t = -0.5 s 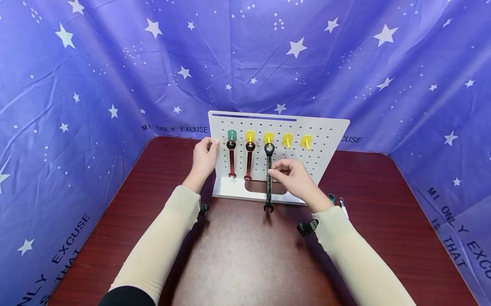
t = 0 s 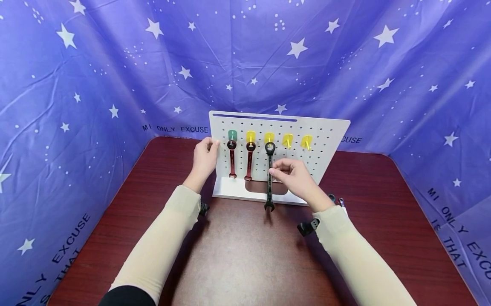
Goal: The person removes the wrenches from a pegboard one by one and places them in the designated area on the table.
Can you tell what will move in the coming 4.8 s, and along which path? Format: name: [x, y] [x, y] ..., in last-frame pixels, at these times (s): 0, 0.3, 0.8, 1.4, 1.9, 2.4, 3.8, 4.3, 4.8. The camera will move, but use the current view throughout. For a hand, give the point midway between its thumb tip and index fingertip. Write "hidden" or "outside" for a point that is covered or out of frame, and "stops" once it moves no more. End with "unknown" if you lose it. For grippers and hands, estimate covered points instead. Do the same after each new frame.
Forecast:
black wrench: [270, 176] [271, 176] [272, 177] [277, 180] [282, 183] [287, 186] [306, 193] [312, 194] [317, 197]
right hand: [274, 171] [275, 171] [276, 172] [281, 176] [286, 179] [291, 182] [311, 188] [318, 190] [324, 192]

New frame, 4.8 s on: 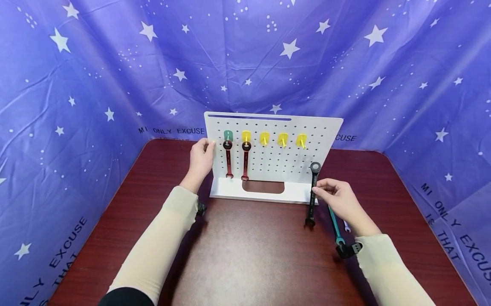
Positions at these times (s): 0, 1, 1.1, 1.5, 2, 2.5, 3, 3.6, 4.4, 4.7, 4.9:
black wrench: [313, 195] [328, 199] [329, 199] [333, 202] [339, 206] [344, 209] [348, 214] [354, 218] [356, 221] stops
right hand: [320, 189] [333, 193] [334, 193] [338, 195] [343, 198] [348, 201] [352, 207] [357, 212] [359, 215] stops

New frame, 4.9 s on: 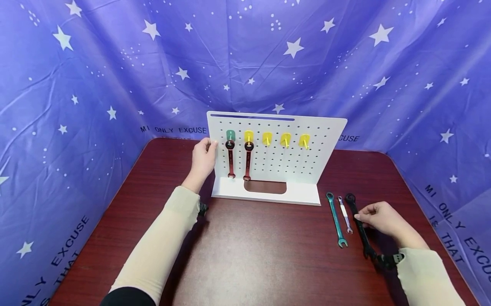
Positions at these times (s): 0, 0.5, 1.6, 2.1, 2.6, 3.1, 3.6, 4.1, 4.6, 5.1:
right hand: [363, 219] [365, 220] [352, 205] [329, 196] [316, 187] [302, 182] [290, 179] [280, 174] [271, 171] [263, 169]

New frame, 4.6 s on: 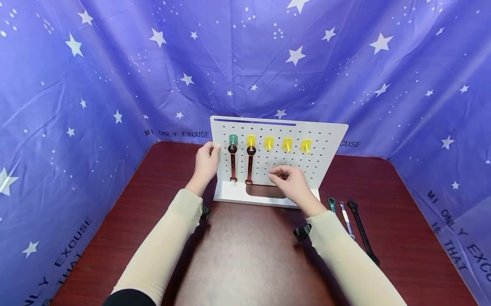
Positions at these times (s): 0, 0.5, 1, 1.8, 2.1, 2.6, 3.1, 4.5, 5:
red wrench: [250, 166] [250, 166] [250, 166] [249, 166] [250, 170] [251, 176] [250, 177] [255, 180] [259, 182]
right hand: [273, 175] [265, 172] [257, 169] [252, 168] [253, 170] [253, 174] [253, 175] [258, 178] [264, 181]

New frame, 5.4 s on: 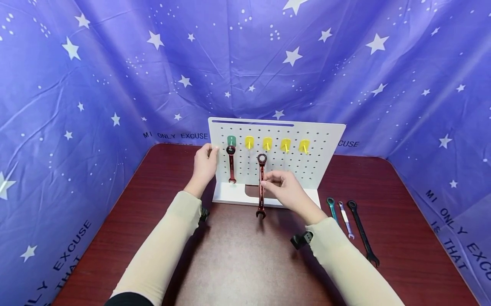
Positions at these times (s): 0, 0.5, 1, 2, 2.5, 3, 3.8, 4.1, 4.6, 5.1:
red wrench: [262, 185] [265, 188] [271, 192] [283, 197] [292, 202] [297, 205] [310, 209] [317, 209] [329, 211] [344, 217]
right hand: [264, 183] [268, 186] [275, 189] [286, 195] [296, 197] [301, 201] [314, 203] [322, 204] [334, 206] [350, 211]

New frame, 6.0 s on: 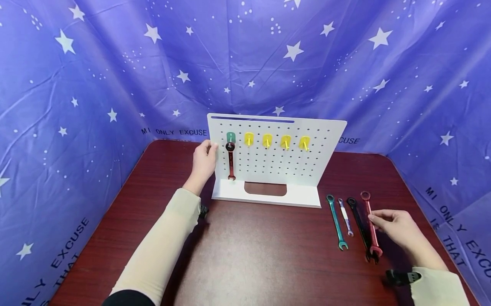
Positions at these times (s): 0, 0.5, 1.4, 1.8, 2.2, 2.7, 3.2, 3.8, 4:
right hand: [376, 217] [379, 222] [377, 221] [370, 205] [336, 197] [302, 189] [278, 186] [253, 179] [248, 176]

